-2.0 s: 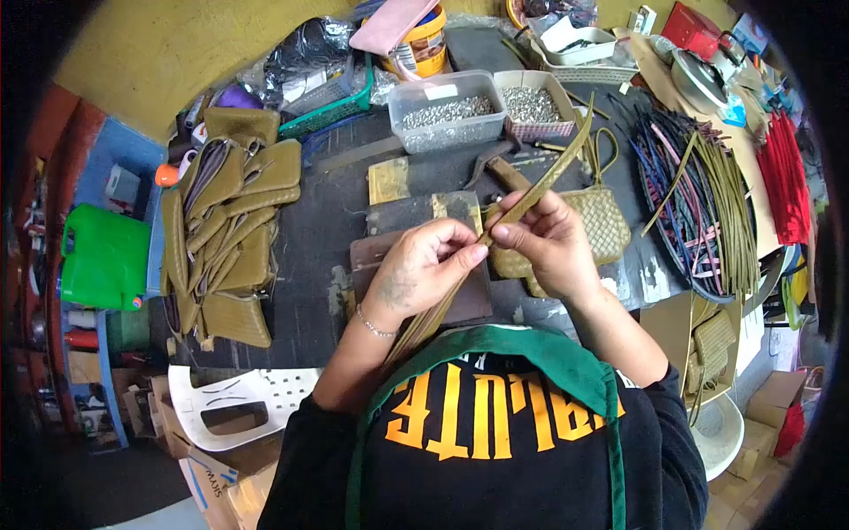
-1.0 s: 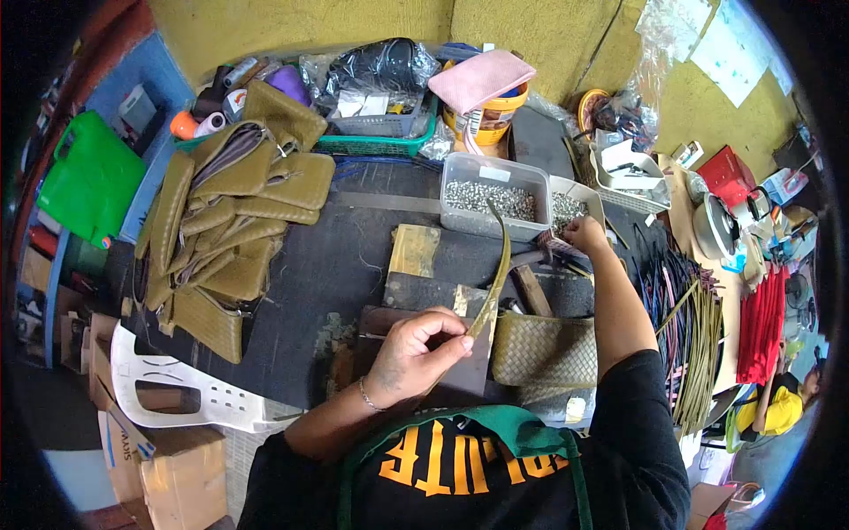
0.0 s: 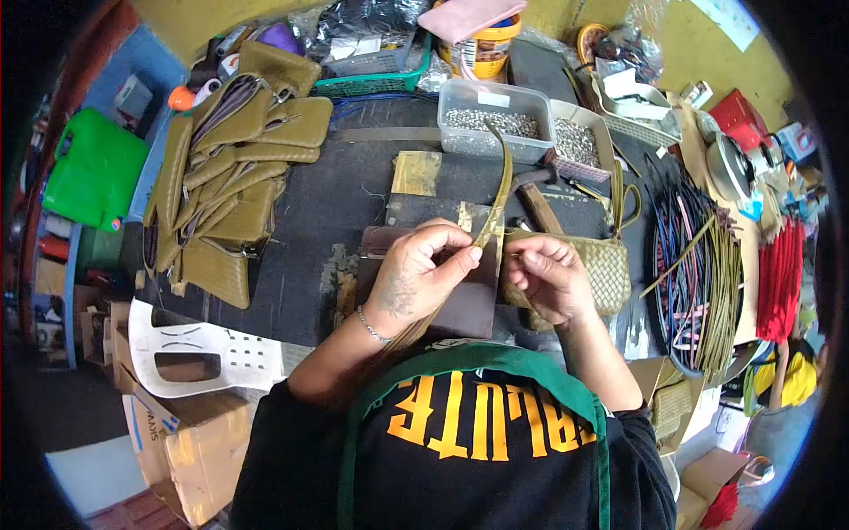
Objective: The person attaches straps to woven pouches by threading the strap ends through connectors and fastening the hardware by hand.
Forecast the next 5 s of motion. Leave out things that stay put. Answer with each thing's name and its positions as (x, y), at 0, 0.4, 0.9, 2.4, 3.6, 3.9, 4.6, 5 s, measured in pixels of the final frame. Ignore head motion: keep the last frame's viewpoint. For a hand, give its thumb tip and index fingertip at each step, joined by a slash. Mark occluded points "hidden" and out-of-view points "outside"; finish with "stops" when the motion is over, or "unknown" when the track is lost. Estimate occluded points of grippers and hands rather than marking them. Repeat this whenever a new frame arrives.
olive leather strap: (505, 179) (522, 189) (547, 214) (652, 341) (652, 357) (651, 348) (640, 374) (643, 306)
left hand: (470, 251)/(467, 252) (482, 269)/(477, 262) (492, 295)/(482, 283) (493, 336)/(503, 326) (497, 340)/(502, 320) (491, 344)/(498, 322) (486, 338)/(495, 326) (477, 324)/(483, 306)
right hand: (528, 253)/(516, 245) (504, 270)/(498, 261) (505, 277)/(518, 268) (533, 317)/(549, 300) (509, 346)/(533, 306) (511, 337)/(526, 310) (507, 342)/(512, 334) (505, 116)/(506, 110)

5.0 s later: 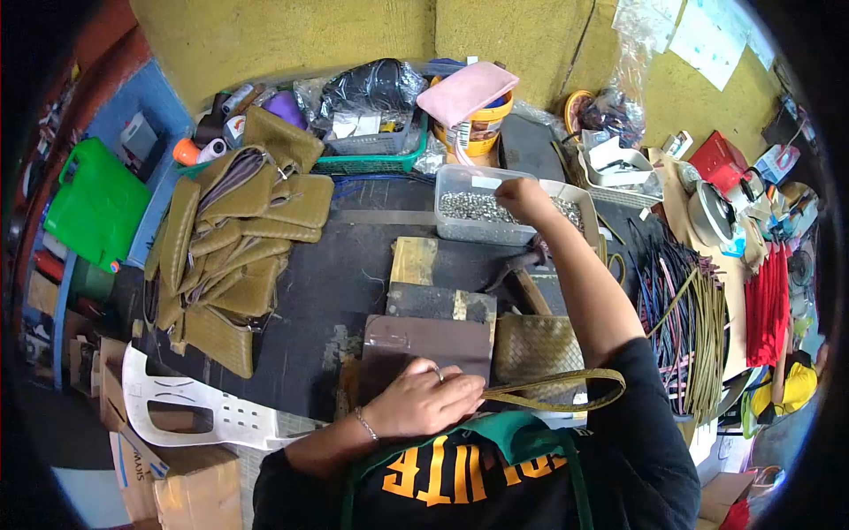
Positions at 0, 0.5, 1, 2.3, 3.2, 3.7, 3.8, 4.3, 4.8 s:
olive leather strap: (621, 383) (620, 367) (618, 351) (607, 487) (628, 353) (607, 360) (616, 365) (614, 368) (623, 365)
right hand: (498, 202)/(498, 196) (479, 221)/(481, 217) (486, 193)/(490, 196) (511, 429)/(507, 423) (495, 413)/(495, 401) (512, 405)/(506, 389) (512, 409)/(509, 384) (511, 401)/(508, 384) (496, 407)/(490, 401)

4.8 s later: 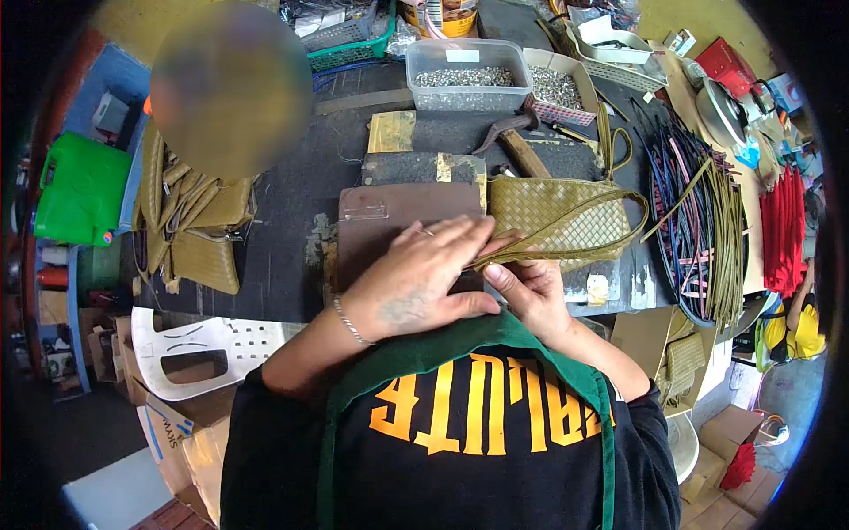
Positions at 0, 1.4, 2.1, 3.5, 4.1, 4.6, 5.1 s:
olive leather strap: (643, 204) (605, 133) stops
olive woven pouch: hidden (528, 227) (612, 232) stops
olive woven pouch: (150, 188) (150, 188) (164, 94) (520, 270) (439, 221) (524, 289) (480, 296)
left hand: (493, 308)/(486, 221) (188, 200)/(171, 201) (162, 137)/(158, 123) (491, 254)/(485, 201) (330, 207)/(334, 197) (534, 270)/(549, 240) (517, 271)/(521, 271)
right hand: (489, 270)/(482, 264) (596, 176)/(614, 168) (622, 215)/(622, 209) (533, 220)/(510, 192) (599, 211)/(590, 187) (580, 257)/(576, 235) (616, 226)/(614, 205)

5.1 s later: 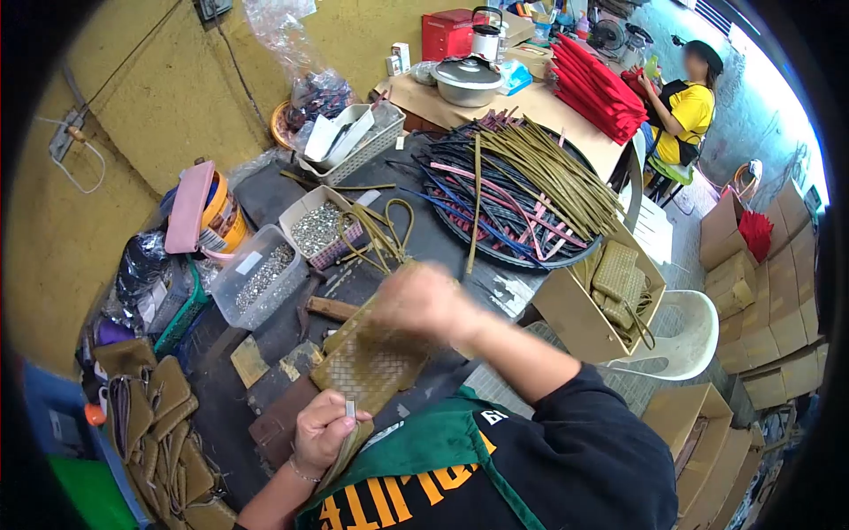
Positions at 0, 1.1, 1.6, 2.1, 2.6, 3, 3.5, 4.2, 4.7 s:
olive woven pouch: (348, 450) (350, 437) (343, 459) (345, 464) (339, 468) stops
olive leather strap: hidden (425, 256) (369, 289) (362, 289) (357, 302) (355, 309) stops
left hand: (350, 423)/(361, 414) (355, 395)/(356, 359) (345, 395)/(362, 389) (321, 417)/(341, 420) (323, 427)/(334, 414) (303, 438)/(302, 422) (303, 431)/(299, 420) (316, 422)/(326, 424) (322, 426)/(329, 428)
right hand: (399, 321)/(380, 314) (417, 287)/(415, 279) (381, 257)/(383, 251) (393, 204)/(402, 184) (399, 200)/(407, 177) (408, 211)/(400, 181) (409, 212)/(402, 182) (385, 207)/(387, 199) (384, 202)/(385, 192)

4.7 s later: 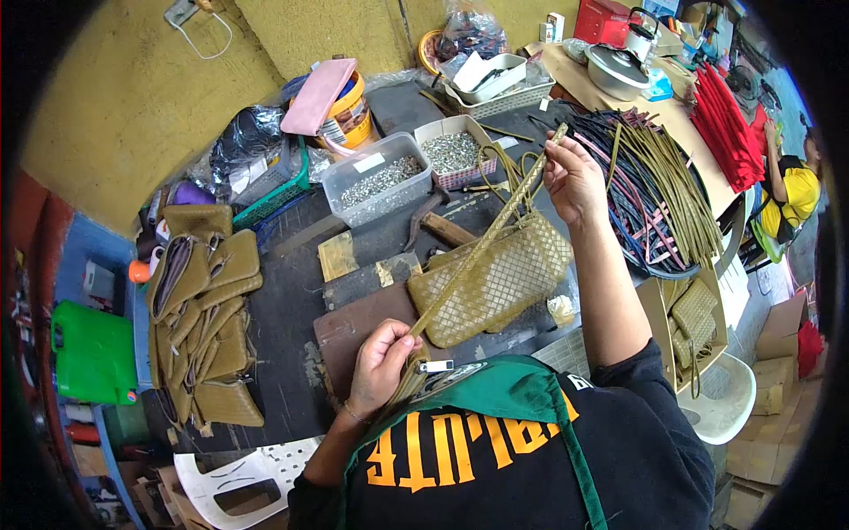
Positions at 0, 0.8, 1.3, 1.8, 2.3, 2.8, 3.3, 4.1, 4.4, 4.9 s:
olive woven pouch: (407, 382) (413, 379) (416, 364) (410, 351) (414, 353) (390, 390) (366, 357) (372, 360) (372, 359) hidden
olive leather strap: (488, 235) (464, 243) (484, 221) (490, 229) (448, 219) (402, 201) (353, 246) (358, 251) (359, 247) (354, 251)
left hand: (408, 338)/(414, 342) (412, 323)/(421, 326) (433, 369)/(434, 347) (433, 346)/(435, 342) (438, 350)/(436, 343) (407, 343)/(408, 346) (371, 322)/(373, 326) stops
right hand: (550, 144)/(551, 136) (478, 220)/(479, 242) (459, 288)/(452, 286) (455, 320)/(449, 298) (429, 323)/(418, 303) (411, 287)/(399, 268) (445, 170)/(448, 165) (435, 151)/(450, 155) (439, 148)/(453, 154) (418, 183)/(415, 186)

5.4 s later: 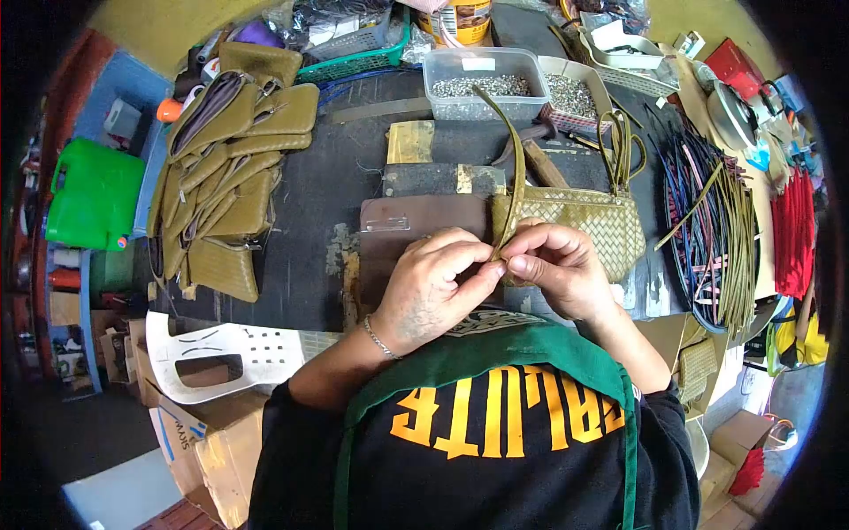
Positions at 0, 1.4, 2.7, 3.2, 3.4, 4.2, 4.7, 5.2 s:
olive leather strap: (519, 159) (659, 255) (654, 377) (634, 391) (631, 395) (643, 390) (664, 355) (668, 314)
left hand: (499, 269)/(490, 260) (504, 312)/(498, 299) (486, 304)/(484, 285) (491, 314)/(499, 301) (494, 312)/(498, 297) (508, 296)/(508, 273) (499, 309)/(498, 294) (469, 285)/(476, 266)
right hand: (515, 265)/(507, 255) (563, 181)/(564, 168) (527, 311)/(534, 294) (540, 326)/(534, 317) (530, 334)/(530, 325) (522, 316)/(533, 308) (563, 271)/(536, 247) (495, 102)/(504, 100)

